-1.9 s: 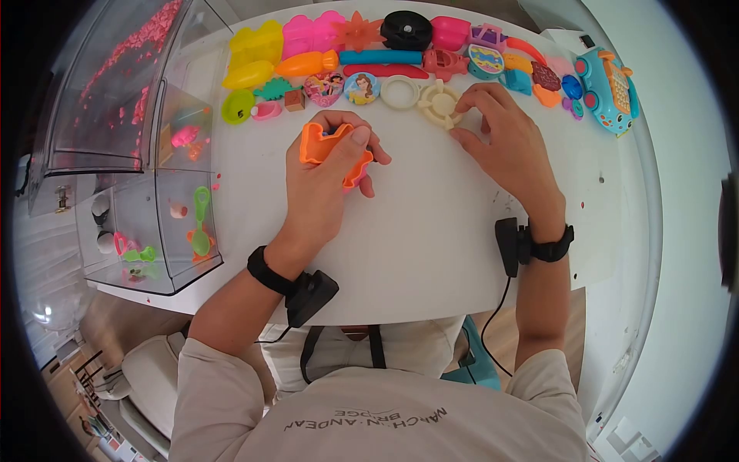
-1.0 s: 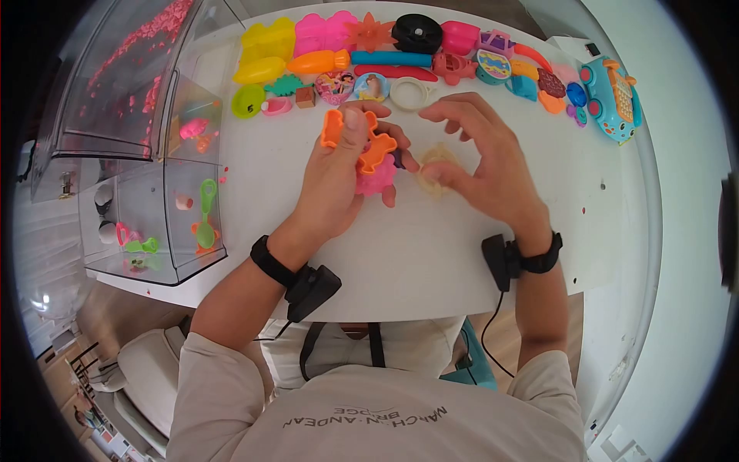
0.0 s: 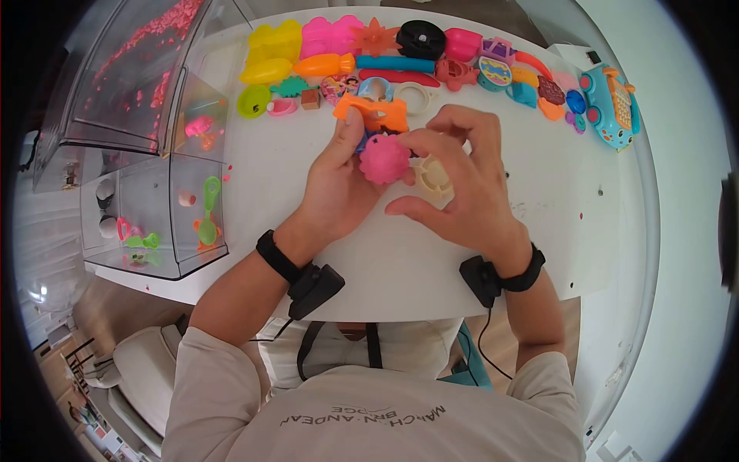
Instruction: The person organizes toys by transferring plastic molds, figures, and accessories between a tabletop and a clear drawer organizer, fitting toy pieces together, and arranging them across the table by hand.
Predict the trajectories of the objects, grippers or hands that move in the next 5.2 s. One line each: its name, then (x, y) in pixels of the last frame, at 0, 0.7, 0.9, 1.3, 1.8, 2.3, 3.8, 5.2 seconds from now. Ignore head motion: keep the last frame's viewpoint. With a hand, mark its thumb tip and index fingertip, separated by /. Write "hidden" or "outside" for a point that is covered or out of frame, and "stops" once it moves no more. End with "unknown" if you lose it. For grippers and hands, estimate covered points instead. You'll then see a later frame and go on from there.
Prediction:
orange animal-shaped mold with hole: (373, 113) (372, 122) (361, 118) (364, 121) (368, 124) (370, 126) (377, 127) (417, 146)
pink scalloped round mold: (385, 159) (392, 176) (458, 138) (466, 112) (458, 110) (455, 109) stops
blue star cutter: (364, 143) (371, 148) (368, 150) (369, 153) (371, 156) (372, 156) (374, 159) (389, 181)
dark purple animal figure: (401, 159) (396, 153) (394, 151) (396, 155) (399, 158) (398, 160) (399, 165) (402, 185)
left hand: (345, 111)/(389, 111) (345, 111)/(410, 119) (330, 109)/(393, 110) (332, 111)/(398, 113) (336, 112)/(395, 114) (337, 112)/(388, 115) (346, 114)/(399, 120) (395, 134)/(429, 140)
right hand: (400, 199)/(405, 144) (403, 195)/(394, 158) (461, 145)/(455, 120) (484, 139)/(479, 107) (468, 129)/(471, 103) (460, 127)/(464, 99) (455, 126)/(475, 111) (438, 154)/(434, 125)

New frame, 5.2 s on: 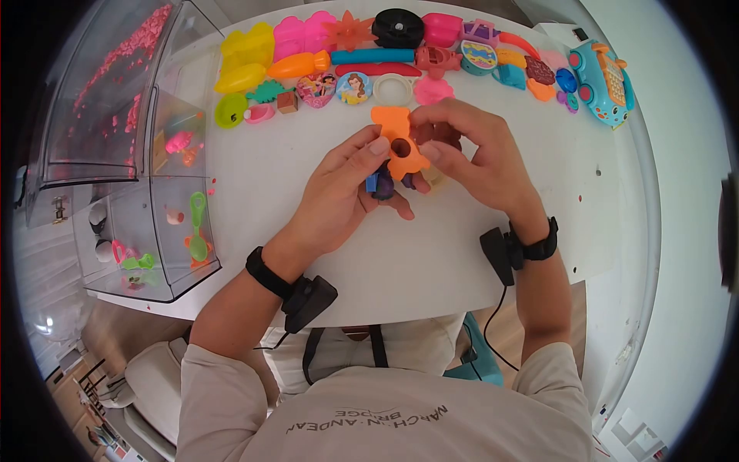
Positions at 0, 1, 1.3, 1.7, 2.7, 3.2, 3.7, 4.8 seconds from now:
cream ring-shaped wheel toy: (434, 173) (434, 173) (434, 173) (434, 173) (475, 161) (455, 164) (529, 111) (518, 106)
orange animal-shaped mold with hole: (400, 142) (493, 94) (484, 93) (473, 91) stops
blue star cutter: (373, 181) (372, 179) (372, 180) (371, 179) (334, 141) (339, 143) (342, 145) (363, 139)
dark purple animal figure: (387, 185) (392, 172) (392, 172) (392, 173) (363, 143) (369, 145) (372, 149) (397, 146)
left hand: (374, 132)/(412, 133) (378, 134)/(412, 121) (379, 136)/(413, 122) (376, 135)/(414, 124) (329, 129)/(364, 96) (337, 129)/(371, 101) (341, 134)/(375, 105) (369, 136)/(398, 88)
right hand: (423, 149)/(415, 117) (502, 105)/(503, 82) (491, 111)/(490, 91) (474, 107)/(476, 86) (475, 184)/(469, 142) (467, 179)/(457, 137) (532, 119)/(542, 93) (450, 134)/(452, 95)

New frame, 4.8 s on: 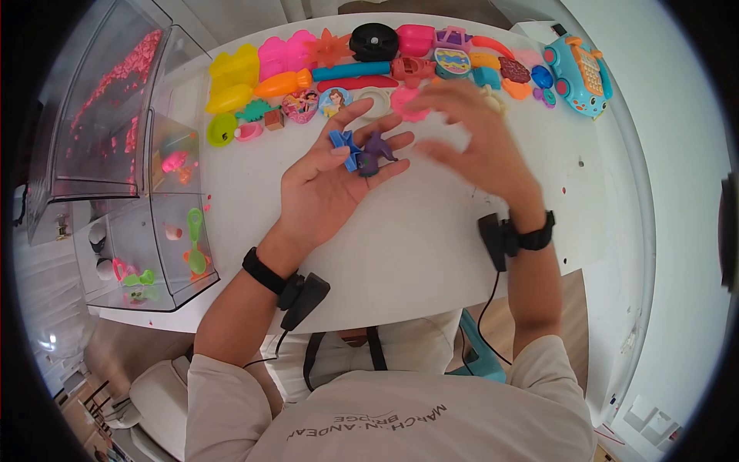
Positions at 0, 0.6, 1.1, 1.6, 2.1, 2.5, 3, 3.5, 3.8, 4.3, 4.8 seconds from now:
blue star cutter: (344, 150) (472, 109) (541, 96) (519, 112) stops
dark purple animal figure: (374, 154) (397, 161) (400, 176) (400, 177) (400, 177) (392, 172) (393, 170) (571, 93) (563, 120) (551, 108) (542, 100)
left hand: (347, 146)/(374, 100) (370, 132)/(395, 106) (398, 164)/(418, 134) (399, 169)/(420, 142) (398, 168)/(419, 146) (383, 169)/(412, 134) (391, 187)/(394, 112) (387, 184)/(424, 135) (383, 184)/(424, 140) stops
right hand: (425, 139)/(424, 102) (375, 171)/(368, 135) (536, 104)/(537, 88) (522, 124)/(533, 113) (522, 123)/(530, 113) (531, 114)/(536, 102) (400, 188)/(378, 157) (562, 93)/(568, 82) (559, 127)/(562, 114) (550, 116)/(546, 100) (546, 104)/(543, 84)

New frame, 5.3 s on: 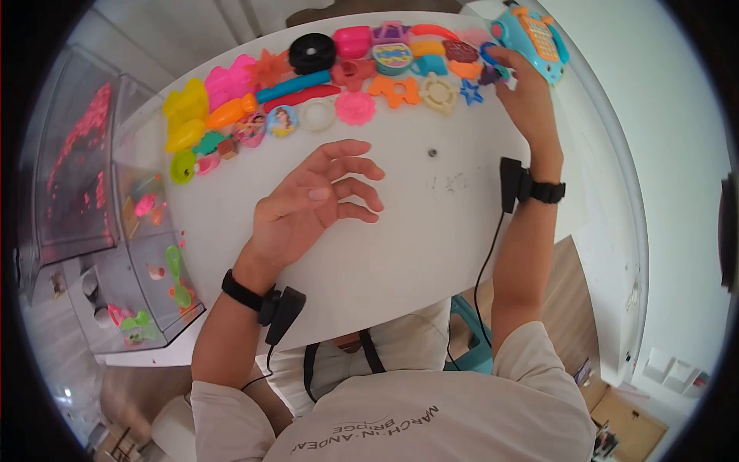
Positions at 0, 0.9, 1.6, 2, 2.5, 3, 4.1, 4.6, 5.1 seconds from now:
tan square block: hidden hidden (173, 259) (173, 255) (183, 250) (178, 269) (190, 267) (182, 266) (181, 274)
left hand: (324, 190)/(369, 147) (252, 199)/(280, 168) (277, 174)/(318, 158) (272, 160)/(321, 153) (294, 203)/(306, 158) (284, 216)/(296, 175) (299, 186)/(320, 154) (290, 195)/(311, 165) (293, 184)/(318, 157)
right hand: (499, 83)/(493, 52) (131, 278)/(110, 261) (161, 307)/(152, 304) (185, 311)/(139, 290) (172, 282)/(144, 281) (169, 302)/(156, 285) (149, 309)/(150, 292) (175, 306)/(166, 285) (167, 309)/(163, 289)

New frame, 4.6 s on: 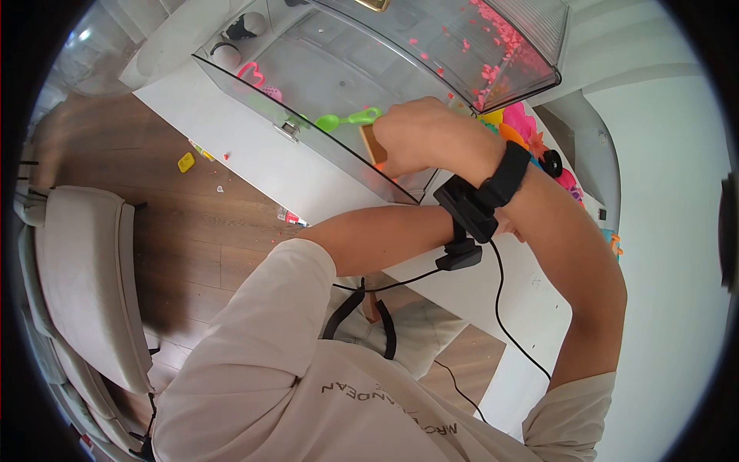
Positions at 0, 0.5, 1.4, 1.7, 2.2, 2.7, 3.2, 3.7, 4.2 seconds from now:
tan square block: (372, 143) (366, 146) (377, 155) (376, 162) (405, 149) (454, 127) (536, 249) (542, 265) (536, 268)
orange turtle-shaped mold: hidden hidden hidden hidden hidden (421, 114) (533, 236) (539, 246) (538, 247)
small bright pink toy figure: hidden hidden hidden hidden hidden hidden hidden (561, 259) (593, 273)
left hand: (538, 225)/(545, 222) (543, 223)/(549, 223) (536, 217)/(544, 221) (557, 213)/(563, 218) (547, 214)/(553, 220) (546, 215)/(554, 225) (547, 210)/(555, 227) (556, 232)/(560, 243) (557, 239)/(561, 243)
right hand: (398, 172)/(411, 154) (397, 166)/(411, 154) (394, 174)/(409, 152) (401, 161)/(396, 152) (408, 172)/(393, 168) (445, 168)/(419, 137) (544, 251)/(548, 239) (555, 273)/(567, 246) (592, 271)/(595, 259)

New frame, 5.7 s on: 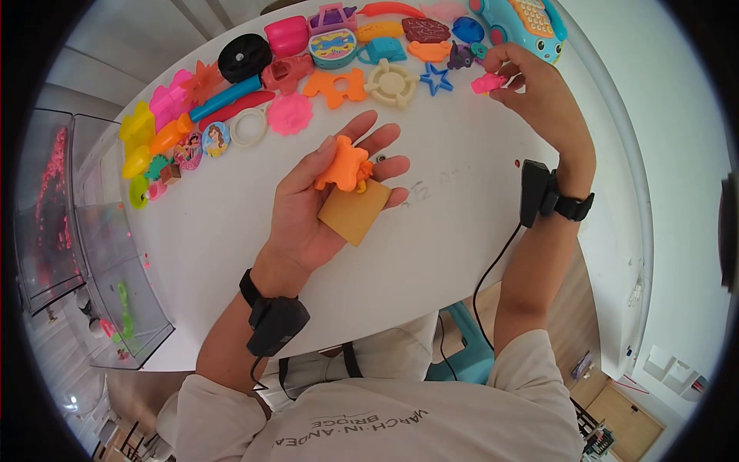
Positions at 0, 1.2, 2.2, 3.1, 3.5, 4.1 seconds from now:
orange turtle-shaped mold: (343, 165) (343, 166) hidden (347, 157) (356, 160) (529, 82)
small bright pink toy figure: (487, 83) (467, 81) stops
right hand: (495, 87)/(494, 71) (475, 89)/(477, 69) (482, 86)/(477, 70) (469, 81)/(465, 51) (362, 176)/(346, 138) (533, 91)/(523, 55)

